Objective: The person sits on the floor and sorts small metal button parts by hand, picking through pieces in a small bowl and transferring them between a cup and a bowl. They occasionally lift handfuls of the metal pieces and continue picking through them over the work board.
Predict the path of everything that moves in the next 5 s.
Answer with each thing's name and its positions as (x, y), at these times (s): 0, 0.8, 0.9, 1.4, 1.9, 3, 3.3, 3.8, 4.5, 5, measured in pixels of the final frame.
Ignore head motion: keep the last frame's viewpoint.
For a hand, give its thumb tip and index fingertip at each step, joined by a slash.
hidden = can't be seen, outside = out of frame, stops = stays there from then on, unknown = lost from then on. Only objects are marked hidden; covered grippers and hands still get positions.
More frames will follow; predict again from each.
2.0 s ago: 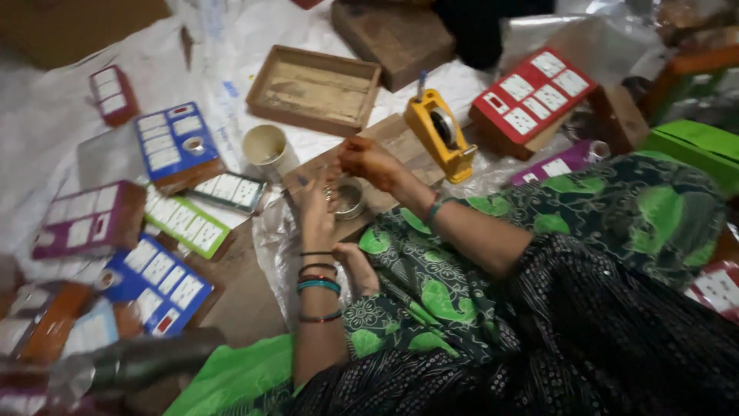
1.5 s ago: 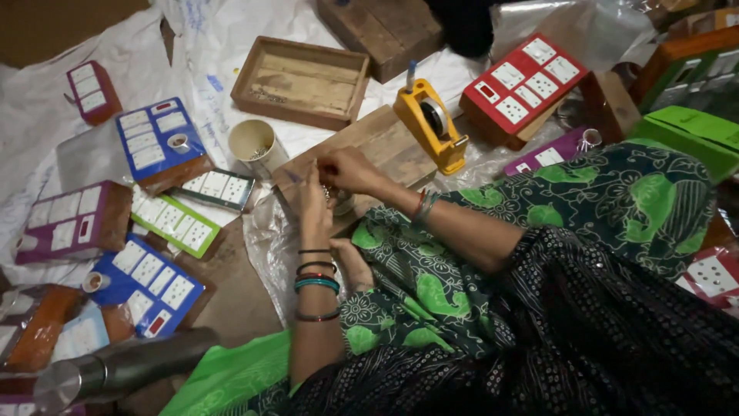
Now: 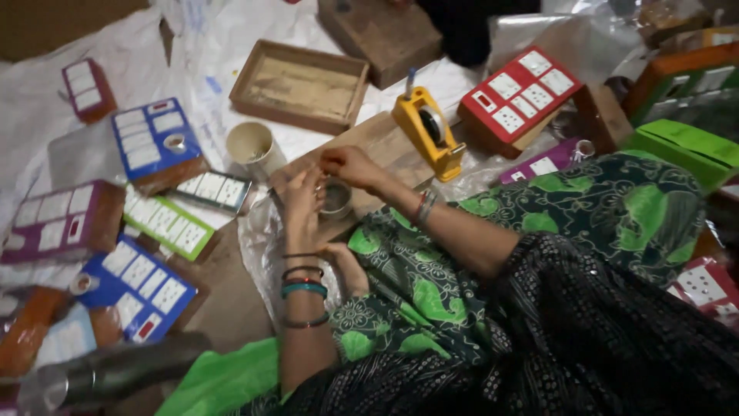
right hand: (311, 167)/(310, 166) (310, 173)/(310, 173) (312, 170)/(309, 167) (315, 167)/(311, 167) (322, 180)/(313, 170) (327, 180)/(315, 172) (327, 177)/(318, 171) (325, 180)/(314, 171) (322, 175)/(314, 169) (321, 169)/(313, 163)

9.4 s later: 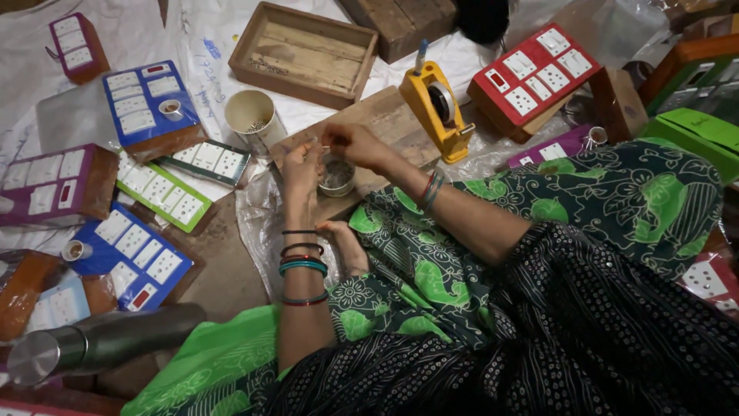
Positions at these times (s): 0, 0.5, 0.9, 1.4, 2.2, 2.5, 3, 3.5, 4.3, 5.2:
left hand: (320, 138)/(324, 133) (323, 138)/(329, 143) (323, 136)/(329, 144) (322, 138)/(327, 148) (324, 141)/(326, 142) (322, 140)/(326, 143) (324, 143)/(328, 151) (324, 145)/(327, 149) (321, 136)/(327, 142) (309, 138)/(320, 145)

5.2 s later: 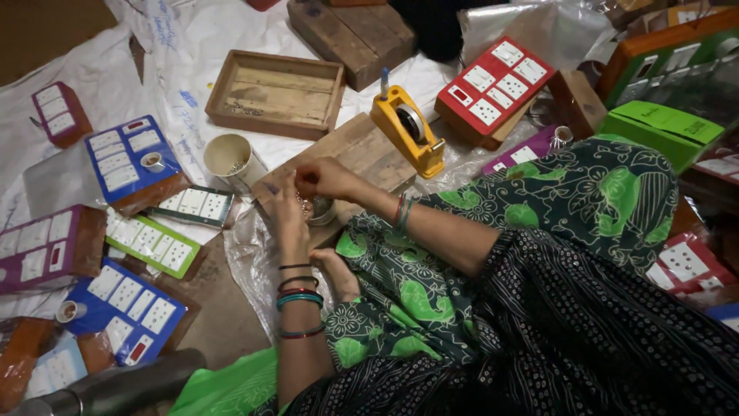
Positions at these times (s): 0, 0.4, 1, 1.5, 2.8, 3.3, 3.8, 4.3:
left hand: (289, 173)/(300, 177) (298, 159)/(313, 173) (306, 157)/(312, 163) (303, 161)/(313, 168) (301, 158)/(313, 170) (301, 174)/(306, 184) stops
right hand: (293, 186)/(290, 183) (298, 184)/(296, 178) (305, 169)/(304, 165) (308, 183)/(303, 175) unknown

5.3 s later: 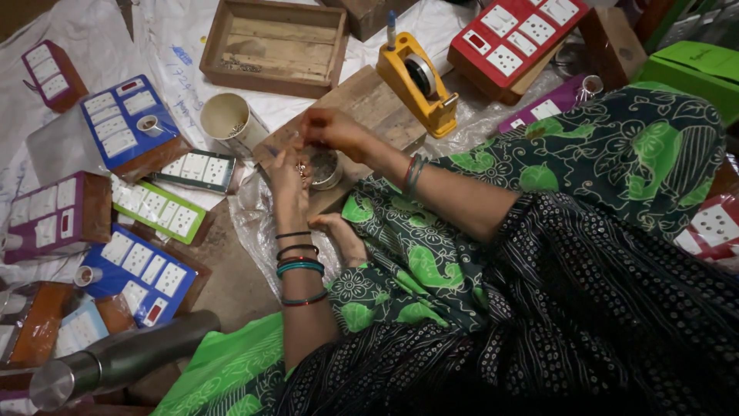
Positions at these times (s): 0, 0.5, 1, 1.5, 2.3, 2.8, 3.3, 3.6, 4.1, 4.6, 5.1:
left hand: (290, 140)/(300, 140) (289, 134)/(306, 141) (291, 126)/(310, 130) (295, 121)/(314, 122) (312, 127)/(319, 132) (309, 128)/(315, 129) (310, 133)/(317, 132) (311, 135)/(318, 135) (310, 134)/(314, 136) (311, 134)/(316, 138) (310, 138)/(315, 142)
right hand: (299, 137)/(299, 135) (302, 159)/(299, 151) (302, 147)/(300, 144) (309, 140)/(310, 139) (315, 134)/(312, 128) (316, 140)/(306, 129) (317, 133)/(308, 126) (315, 142)/(310, 135) (315, 136)/(308, 130) (315, 141)/(306, 133) (315, 143)/(306, 136)

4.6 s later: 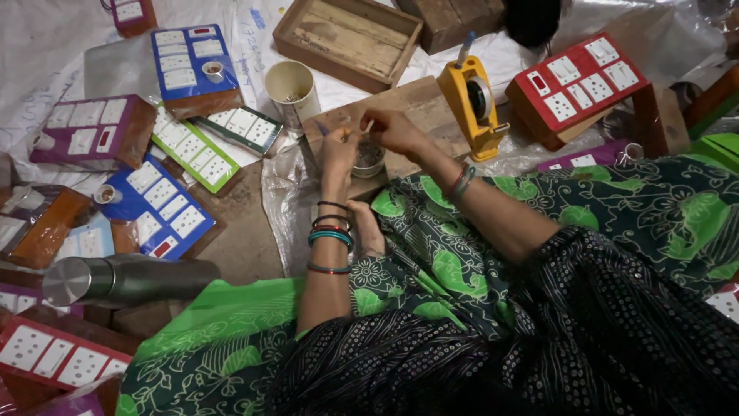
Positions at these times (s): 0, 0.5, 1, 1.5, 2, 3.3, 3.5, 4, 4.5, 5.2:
left hand: (360, 127)/(363, 131) (358, 130)/(360, 135) (359, 126)/(361, 133) (354, 129)/(359, 131) (353, 126)/(357, 132) (348, 115)/(356, 119) (347, 110)/(361, 119) (349, 107)/(368, 118) (356, 111)/(361, 113) (364, 118)/(367, 124)
right hand: (363, 134)/(357, 124) (364, 136)/(357, 127) (360, 132)/(355, 127) (363, 126)/(359, 122) (358, 135)/(357, 132) (354, 140)/(352, 136) (354, 137)/(354, 135) (357, 133)/(357, 132) (358, 114)/(358, 115) (363, 126)/(363, 120)

